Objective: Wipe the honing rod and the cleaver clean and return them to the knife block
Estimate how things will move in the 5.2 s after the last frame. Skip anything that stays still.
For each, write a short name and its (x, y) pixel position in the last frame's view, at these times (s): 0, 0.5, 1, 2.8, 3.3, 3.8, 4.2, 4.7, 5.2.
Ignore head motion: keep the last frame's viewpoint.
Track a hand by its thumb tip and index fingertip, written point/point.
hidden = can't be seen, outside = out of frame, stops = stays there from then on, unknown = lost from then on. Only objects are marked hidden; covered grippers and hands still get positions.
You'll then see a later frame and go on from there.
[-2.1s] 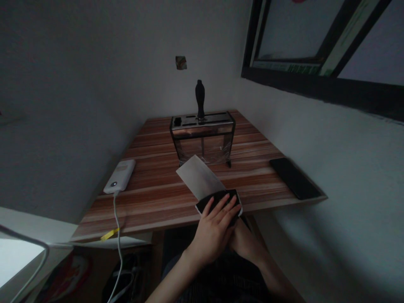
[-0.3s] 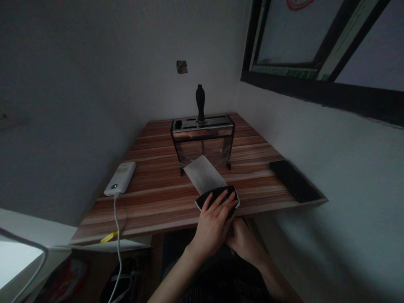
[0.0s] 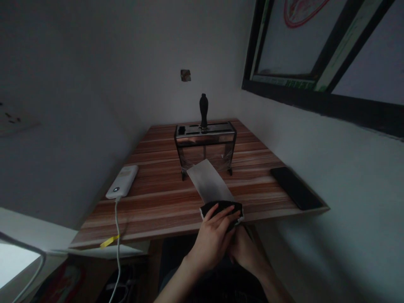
steel cleaver with gray handle: (212, 188) (231, 187) hidden hidden (229, 92) (221, 102) (218, 120) (214, 145) (213, 147)
black cleaning cloth: (222, 213) (189, 183) (209, 200) (208, 196) stops
left hand: (232, 227)/(241, 216) (185, 190)/(188, 181) (219, 206)/(224, 195) (203, 201)/(209, 194) stops
right hand: (220, 241)/(213, 238) (224, 225)/(227, 222) unknown

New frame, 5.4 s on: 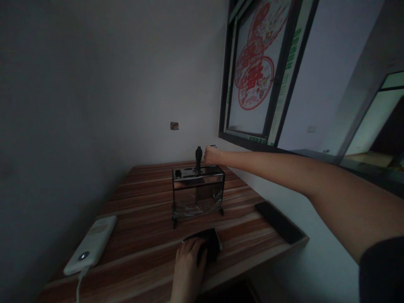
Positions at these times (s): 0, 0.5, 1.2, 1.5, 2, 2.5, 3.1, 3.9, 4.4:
steel cleaver with gray handle: (205, 188) (205, 187) (209, 187) (209, 187) (209, 187) (210, 187) (210, 188) (224, 182) (238, 183)
clear and metal knife block: (198, 192) (198, 192) (198, 192) (198, 192) (198, 192) (199, 189) (199, 190) (213, 185) (228, 183)
left hand: (201, 249)/(206, 241) (201, 250)/(206, 242) (202, 249)/(207, 241) (200, 239)/(205, 234) (173, 192)/(164, 175) (179, 196)/(178, 180) (178, 196)/(176, 179) (195, 188)/(190, 175) (210, 186)/(205, 173)
right hand: (210, 159)/(213, 163) (211, 157)/(213, 159) (220, 152)/(208, 144) (237, 156)/(231, 145) (230, 186)/(224, 172) (224, 190)/(213, 174) (222, 189)/(213, 174) (236, 183)/(227, 170) (252, 183)/(242, 172)

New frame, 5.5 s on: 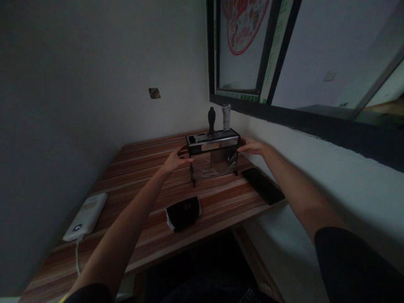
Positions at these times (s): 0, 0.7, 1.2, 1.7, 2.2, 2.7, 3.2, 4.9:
black cleaning cloth: (184, 213) (184, 213) (184, 213) (184, 213) (184, 214) (214, 202) (230, 194) (228, 195)
left hand: (193, 160)/(191, 146) (195, 160)/(191, 145) (169, 181)/(171, 179) (168, 208)/(168, 206) (171, 210)/(170, 208) (198, 202)/(197, 201) (215, 193)/(218, 189) (176, 170)/(176, 168)
right hand: (237, 152)/(230, 142) (238, 152)/(231, 142) (244, 155)/(245, 150) (196, 200)/(196, 198) (195, 204)/(196, 201) (222, 189)/(225, 185) (236, 184)/(236, 180) (169, 172)/(169, 180)

